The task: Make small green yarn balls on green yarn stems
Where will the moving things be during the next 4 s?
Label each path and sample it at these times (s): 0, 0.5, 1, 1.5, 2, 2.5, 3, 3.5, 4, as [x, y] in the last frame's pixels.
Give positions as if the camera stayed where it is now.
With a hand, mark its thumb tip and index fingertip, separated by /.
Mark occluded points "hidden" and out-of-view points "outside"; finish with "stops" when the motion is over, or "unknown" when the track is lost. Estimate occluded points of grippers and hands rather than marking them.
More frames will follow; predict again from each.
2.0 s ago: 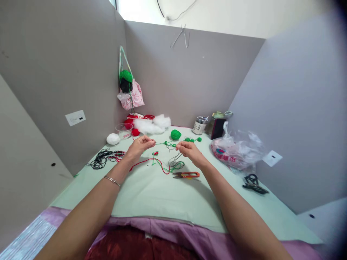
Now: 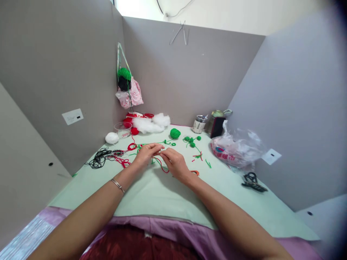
black yarn strand with needle: [165, 155] [170, 159] [172, 159] [172, 159] [172, 159] [170, 160] [173, 157] [170, 161] [171, 160]
left hand: [163, 146]/[163, 149] [166, 153]/[162, 154] [159, 144]/[155, 143] [161, 144]/[161, 149] [166, 154]/[166, 155] [164, 149]/[160, 149] [166, 153]/[164, 155] [166, 152]/[167, 153] [166, 154]/[161, 155]
right hand: [163, 154]/[161, 158] [169, 149]/[167, 154] [169, 148]/[168, 153] [170, 149]/[168, 153] [170, 149]/[168, 154] [167, 151]/[166, 156] [173, 145]/[172, 150] [167, 152]/[165, 156] [168, 151]/[167, 156]

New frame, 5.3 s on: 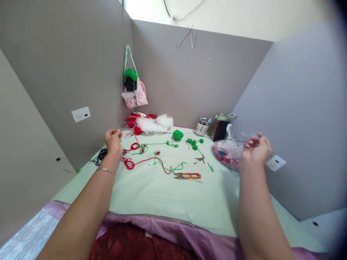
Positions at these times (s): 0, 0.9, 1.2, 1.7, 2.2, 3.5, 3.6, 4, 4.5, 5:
small green crocheted ball: [195, 147] [196, 142] [174, 145] [164, 146] [165, 147] [167, 148] [166, 147] [168, 151] [167, 149] [169, 153]
black yarn strand with needle: [182, 135] [176, 158] [175, 160] [174, 163] stops
left hand: [121, 129]/[115, 131] [159, 145]/[160, 143] [170, 146]/[171, 148] [161, 143]/[163, 146] [163, 144]/[164, 147] [167, 150]/[168, 146] [166, 149]/[167, 145] [169, 154]/[166, 148] [169, 152]/[167, 148] [171, 157]/[168, 150]
right hand: [260, 138]/[259, 136] [194, 146]/[194, 147] [175, 147]/[173, 144] [173, 150]/[171, 150] [173, 150]/[172, 152] [171, 152]/[169, 152] [171, 152]/[168, 153] [170, 153]/[171, 154] [170, 155]/[170, 153] [170, 156]/[172, 152]

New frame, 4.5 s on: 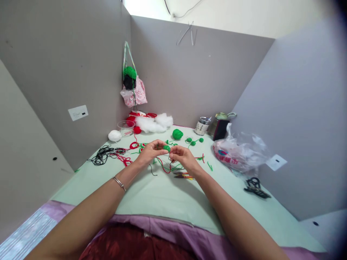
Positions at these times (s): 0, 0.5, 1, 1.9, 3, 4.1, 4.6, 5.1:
small green crocheted ball: [166, 149] [169, 152] [168, 151] [166, 151] [159, 145] [167, 150] [169, 152] [167, 153]
black yarn strand with needle: [172, 163] [172, 164] [172, 165] [192, 145] hidden [184, 158] stops
left hand: [168, 152]/[166, 147] [171, 156]/[168, 150] [172, 155]/[171, 150] [167, 147]/[170, 151] [160, 139]/[161, 144] [165, 146]/[173, 147] [166, 154]/[173, 150] [169, 158]/[170, 151]
right hand: [170, 155]/[170, 153] [170, 156]/[171, 152] [172, 152]/[170, 150] [223, 130]/[229, 136] unknown

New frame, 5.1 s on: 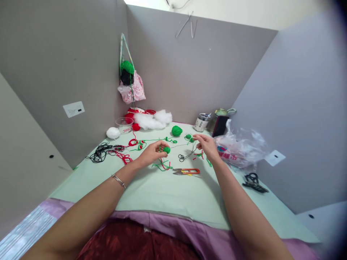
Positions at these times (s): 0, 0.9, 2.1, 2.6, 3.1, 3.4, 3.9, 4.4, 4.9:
small green crocheted ball: [166, 149] [167, 146] [165, 149] [171, 152] [165, 144] stops
black yarn strand with needle: [184, 157] [182, 158] [179, 162] [180, 162] [175, 161] [172, 160] stops
left hand: [168, 154]/[169, 148] [168, 151]/[168, 144] [170, 150]/[170, 151] [172, 155]/[173, 150] [169, 149]/[167, 143] [167, 145]/[164, 140] stops
right hand: [195, 136]/[194, 137] [176, 143]/[176, 144] [175, 149]/[175, 151] [177, 146]/[179, 149] [170, 149]/[168, 151] [168, 152]/[165, 152] [169, 151]/[166, 153] stops

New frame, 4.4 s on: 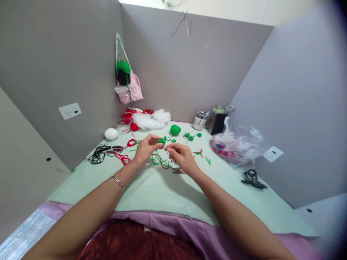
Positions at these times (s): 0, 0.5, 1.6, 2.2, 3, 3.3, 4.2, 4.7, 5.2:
small green crocheted ball: [162, 142] [163, 142] [164, 143] [164, 142] [168, 149] [167, 149] [162, 142] [154, 134] [154, 138]
black yarn strand with needle: [169, 160] [169, 160] [168, 159] [170, 158] [177, 160] [182, 145] [168, 153] [163, 148] [183, 149]
left hand: [165, 145]/[161, 140] [166, 146]/[162, 141] [166, 146]/[162, 142] [166, 145]/[163, 140] [171, 154]/[168, 149] [169, 154]/[168, 148] [165, 147]/[164, 142] [156, 138]/[155, 133] [156, 142]/[156, 136]
right hand: [167, 148]/[165, 151] [167, 149]/[166, 152] [169, 149]/[167, 153] [167, 149]/[167, 151] [175, 143]/[175, 144] [219, 124]/[221, 128] [180, 146]/[175, 153] [178, 144]/[173, 148] [244, 126]/[241, 128]

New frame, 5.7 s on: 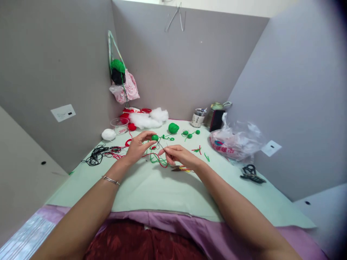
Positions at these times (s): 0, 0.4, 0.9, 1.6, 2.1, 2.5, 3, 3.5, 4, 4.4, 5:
small green crocheted ball: [155, 138] [160, 149] [162, 146] [161, 143] [163, 147] [164, 149] [161, 144] stops
black yarn strand with needle: [162, 148] [183, 148] [180, 150] [171, 157] [169, 160] [170, 162] [169, 159] stops
left hand: [157, 142]/[157, 136] [162, 152]/[165, 147] [163, 150]/[164, 144] [162, 145]/[162, 140] [166, 150]/[162, 145] [167, 152]/[163, 148] [164, 146]/[160, 141] [164, 147]/[162, 142] [162, 144]/[163, 141] stops
right hand: [167, 148]/[160, 154] [195, 127]/[187, 129] [192, 134]/[187, 137] [170, 146]/[169, 148] [168, 149]/[167, 149] [168, 152]/[168, 153] [166, 148]/[166, 150] [169, 144]/[168, 146] [168, 147]/[168, 151] stops

